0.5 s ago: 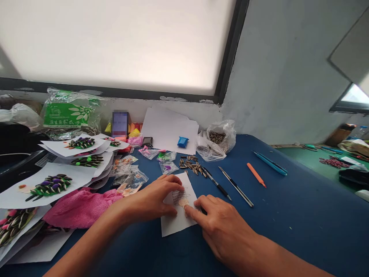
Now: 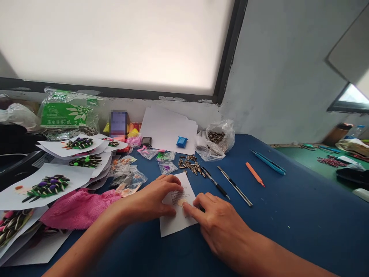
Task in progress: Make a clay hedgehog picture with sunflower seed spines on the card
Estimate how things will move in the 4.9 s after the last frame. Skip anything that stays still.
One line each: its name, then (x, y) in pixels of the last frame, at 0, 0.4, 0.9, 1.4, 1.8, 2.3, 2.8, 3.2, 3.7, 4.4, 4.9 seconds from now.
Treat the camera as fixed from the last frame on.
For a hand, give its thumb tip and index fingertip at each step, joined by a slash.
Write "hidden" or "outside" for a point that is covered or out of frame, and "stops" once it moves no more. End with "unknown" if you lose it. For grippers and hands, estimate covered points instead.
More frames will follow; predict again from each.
right hand: (199, 219)/(184, 212) (201, 220)/(183, 210) (201, 225)/(184, 212) (201, 226)/(181, 211) (198, 227)/(183, 213) (202, 222)/(187, 215) (200, 229)/(187, 212) (200, 232)/(187, 219) (199, 235)/(185, 218) (201, 235)/(187, 223) (203, 230)/(189, 222)

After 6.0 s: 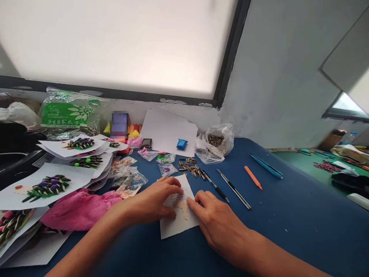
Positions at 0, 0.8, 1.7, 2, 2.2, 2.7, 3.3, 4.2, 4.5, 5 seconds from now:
white card with hedgehog sketch and peach clay: (178, 208) (178, 208) (178, 208) (178, 208) (178, 208) (178, 208) (178, 206) (170, 221) (171, 225) (175, 218)
left hand: (171, 213)/(186, 199) (170, 213)/(186, 197) (171, 213)/(186, 198) (171, 213)/(186, 199) (171, 214)/(186, 198) (170, 212)/(186, 199) (162, 185)/(161, 182) (174, 184)/(184, 183) (169, 188)/(165, 190) (162, 200)/(162, 202)
right hand: (200, 214)/(189, 212) (201, 229)/(184, 220) (203, 226)/(186, 223) (198, 223)/(184, 219) (201, 222)/(186, 218) (198, 216)/(186, 213) (197, 220)/(184, 210) (193, 224)/(184, 226) (188, 225)/(180, 218) (187, 221)/(187, 226)

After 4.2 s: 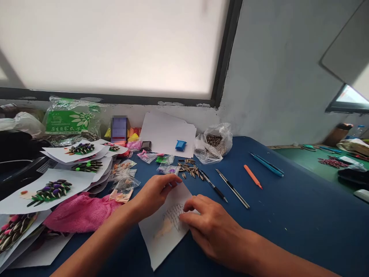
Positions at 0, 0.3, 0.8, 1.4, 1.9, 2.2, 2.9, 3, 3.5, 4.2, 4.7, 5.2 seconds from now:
white card with hedgehog sketch and peach clay: (168, 222) (169, 226) (173, 219) (173, 215) stops
left hand: (172, 185)/(182, 184) (167, 189)/(164, 192) (160, 202)/(160, 203) (158, 230)/(170, 209) (155, 235)/(170, 210) (155, 235)/(169, 210) (153, 234)/(169, 208) (152, 233)/(168, 207) (150, 232)/(167, 206) (150, 234)/(165, 207) stops
right hand: (191, 225)/(182, 227) (186, 225)/(178, 219) (185, 221)/(185, 227) (181, 229)/(168, 232) (174, 233)/(164, 233) (175, 238)/(162, 233) (175, 244)/(159, 225) (174, 245)/(160, 225) (171, 245)/(158, 229) (171, 246)/(158, 229) stops

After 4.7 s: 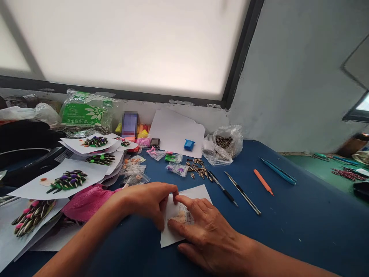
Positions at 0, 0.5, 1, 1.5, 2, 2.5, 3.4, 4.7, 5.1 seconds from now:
right hand: (179, 249)/(170, 227) (179, 247)/(169, 226) (180, 245)/(171, 222) (180, 245)/(171, 227) (183, 240)/(173, 227) (182, 242)/(171, 224) (185, 236)/(176, 223) (180, 252)/(169, 222) (180, 247)/(171, 220)

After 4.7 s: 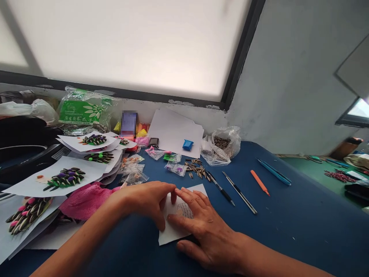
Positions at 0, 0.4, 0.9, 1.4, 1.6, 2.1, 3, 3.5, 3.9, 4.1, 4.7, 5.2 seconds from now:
right hand: (178, 250)/(167, 221) (179, 245)/(170, 219) (187, 235)/(177, 230) (184, 241)/(174, 229) (183, 241)/(175, 231) (183, 242)/(172, 229) (180, 242)/(170, 220) (183, 238)/(172, 215) (193, 226)/(183, 224) (191, 240)/(178, 234) (187, 253)/(173, 231) (185, 248)/(172, 226)

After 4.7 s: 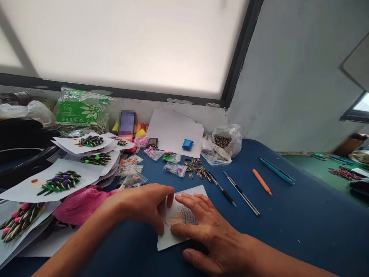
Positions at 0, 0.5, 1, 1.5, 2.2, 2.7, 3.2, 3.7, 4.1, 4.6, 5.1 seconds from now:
left hand: (159, 234)/(166, 209) (159, 234)/(167, 210) (159, 233)/(168, 210) (159, 237)/(167, 211) (178, 193)/(172, 194) (184, 190)/(182, 191) (184, 189)/(182, 193) (184, 190)/(188, 187) stops
right hand: (187, 258)/(172, 235) (184, 253)/(171, 229) (186, 247)/(175, 224) (183, 247)/(175, 221) (186, 234)/(179, 216) (192, 224)/(181, 210) (193, 222)/(183, 211) (193, 224)/(182, 212) (191, 235)/(180, 223) (193, 228)/(184, 216) (198, 222)/(185, 212)

